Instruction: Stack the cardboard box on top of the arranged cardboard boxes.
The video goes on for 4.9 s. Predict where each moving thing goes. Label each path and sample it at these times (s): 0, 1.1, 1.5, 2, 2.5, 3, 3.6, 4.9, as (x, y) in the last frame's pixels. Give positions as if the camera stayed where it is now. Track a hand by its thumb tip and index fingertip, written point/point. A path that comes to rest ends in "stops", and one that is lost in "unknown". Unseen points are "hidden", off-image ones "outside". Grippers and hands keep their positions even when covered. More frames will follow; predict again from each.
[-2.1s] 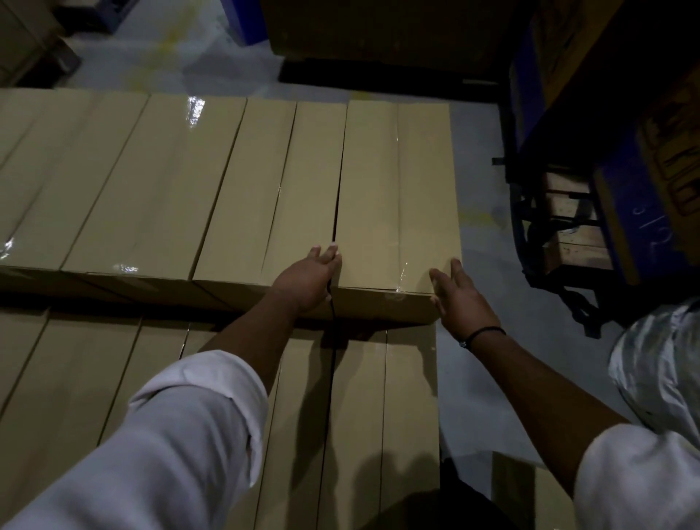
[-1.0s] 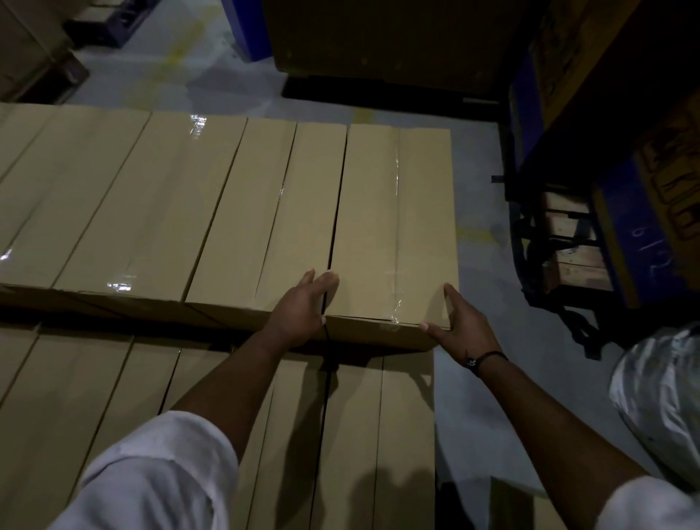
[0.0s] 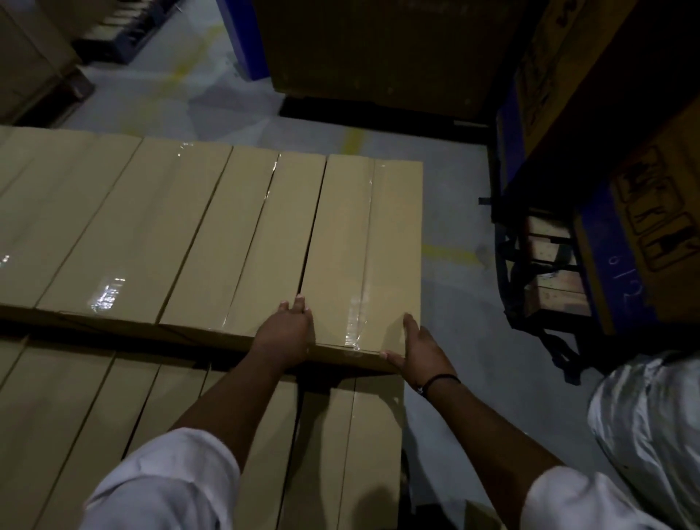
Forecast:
taped brown cardboard box: (481, 518) (481, 518) (481, 518) (481, 518) (481, 518) (481, 518) (481, 518) outside
left hand: (304, 346)/(308, 305) outside outside unknown
right hand: (383, 351)/(408, 314) outside outside unknown

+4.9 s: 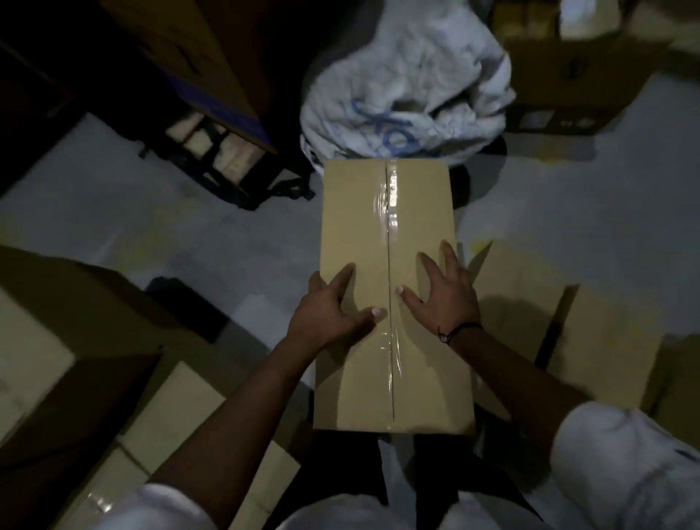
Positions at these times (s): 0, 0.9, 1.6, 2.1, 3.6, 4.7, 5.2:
taped brown cardboard box: (392, 293) (215, 487) outside outside (175, 457) (150, 465) (147, 457)
left hand: (381, 309)/(349, 262) outside outside outside outside outside outside
right hand: (399, 288)/(421, 254) (192, 525)/(185, 442) outside outside outside/(123, 479) outside outside

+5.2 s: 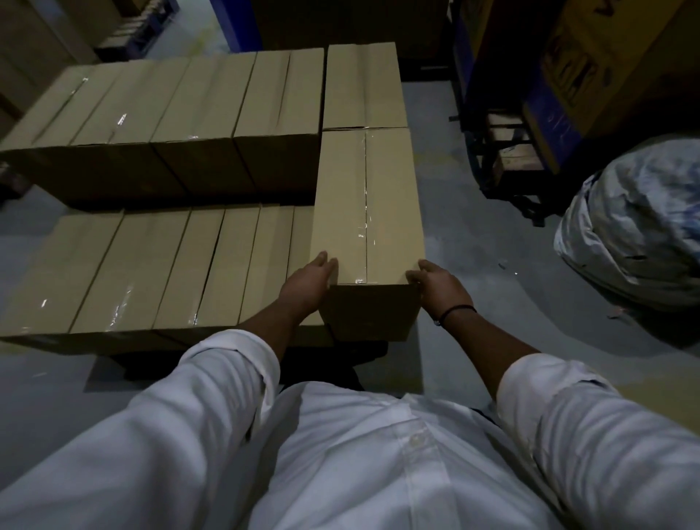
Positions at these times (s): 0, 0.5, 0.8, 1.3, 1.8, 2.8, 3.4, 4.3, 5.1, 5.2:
taped brown cardboard box: (635, 438) (635, 438) (635, 438) (635, 438) (635, 438) (635, 438) (635, 438) (683, 436) outside (691, 334)
left hand: (320, 285)/(333, 256) (323, 282)/(335, 253) (336, 282)/(335, 254) (344, 279)/(343, 255) (448, 350)/(455, 327) outside (687, 416)/(682, 413) outside outside outside/(681, 253)
right hand: (424, 288)/(409, 276) (425, 287)/(410, 273) (417, 281)/(411, 274) (427, 281)/(426, 271) (540, 392)/(540, 374) outside outside outside outside outside

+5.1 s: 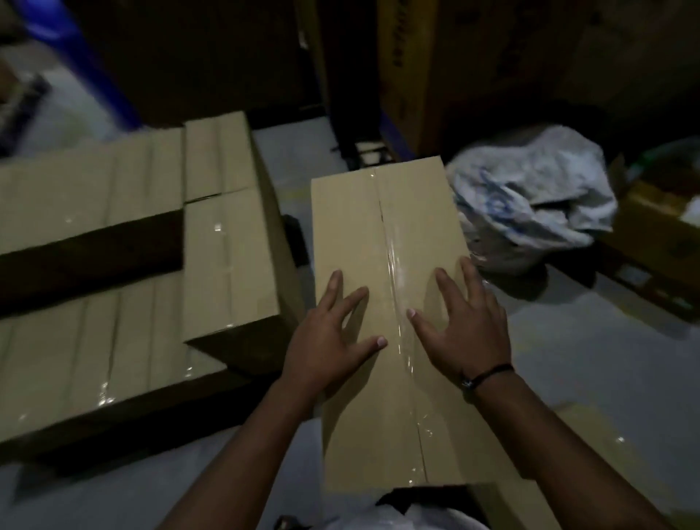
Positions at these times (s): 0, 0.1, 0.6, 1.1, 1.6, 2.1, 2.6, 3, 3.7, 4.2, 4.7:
taped brown cardboard box: (399, 322) (348, 329) (92, 415) (74, 374) (89, 318) (116, 303) (144, 294) (159, 290) (174, 299) (175, 297) (169, 292)
left hand: (388, 338)/(366, 280) (331, 353)/(303, 293) outside outside (13, 324)/(2, 293) (42, 308)/(46, 281) (78, 295)/(82, 272) (96, 295)/(100, 274) (116, 308)/(121, 283) (107, 320)/(116, 290) (91, 366)/(106, 327)
right hand: (411, 310)/(438, 268) (353, 315)/(378, 268) (28, 421)/(72, 349) (17, 384)/(49, 331) (42, 308)/(70, 276) (55, 293)/(95, 265) (91, 281)/(124, 256) (112, 277)/(138, 255) (147, 291)/(163, 265) (146, 307)/(167, 279) (147, 349)/(167, 310)

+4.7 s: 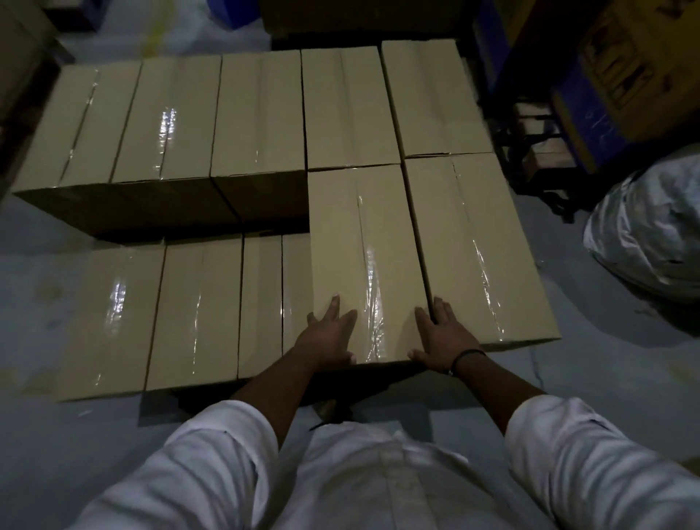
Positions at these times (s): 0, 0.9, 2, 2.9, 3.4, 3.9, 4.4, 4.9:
taped brown cardboard box: (365, 262) (376, 280) (374, 270) (390, 303) stops
left hand: (354, 361)/(353, 310) (349, 375)/(354, 325) (352, 363)/(352, 317) (420, 399)/(413, 356) outside outside outside outside
right hand: (409, 350)/(421, 303) (426, 361)/(427, 320) (428, 349)/(430, 316) (468, 393)/(473, 356) outside outside outside outside

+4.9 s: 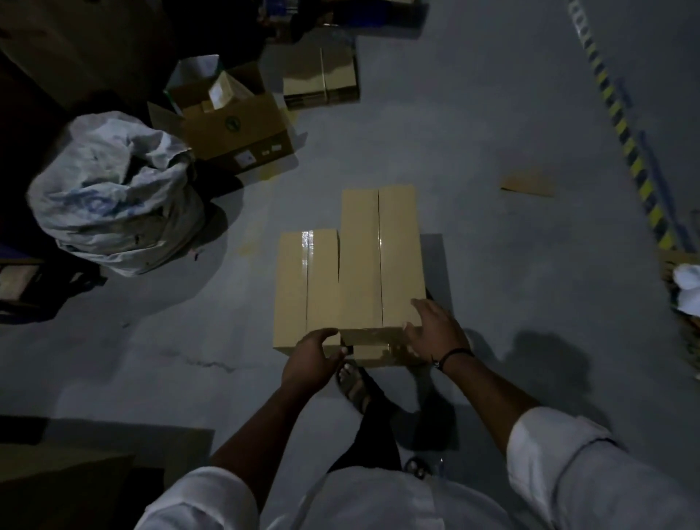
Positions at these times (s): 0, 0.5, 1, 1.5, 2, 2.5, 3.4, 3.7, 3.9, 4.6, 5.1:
taped brown cardboard box: (381, 260) (381, 260) (381, 260) (381, 260) (362, 253) (264, 261) outside outside outside outside outside
left hand: (346, 347)/(334, 329) (353, 274)/(347, 264) (364, 253)/(354, 243) (384, 258)/(364, 232) (357, 233)/(332, 217) (248, 238)/(201, 239) outside outside unknown
right hand: (406, 324)/(414, 301) (399, 267)/(409, 254) (402, 254)/(415, 234) (392, 261)/(404, 233) (360, 227)/(376, 207) (251, 241)/(256, 202) outside outside outside outside outside

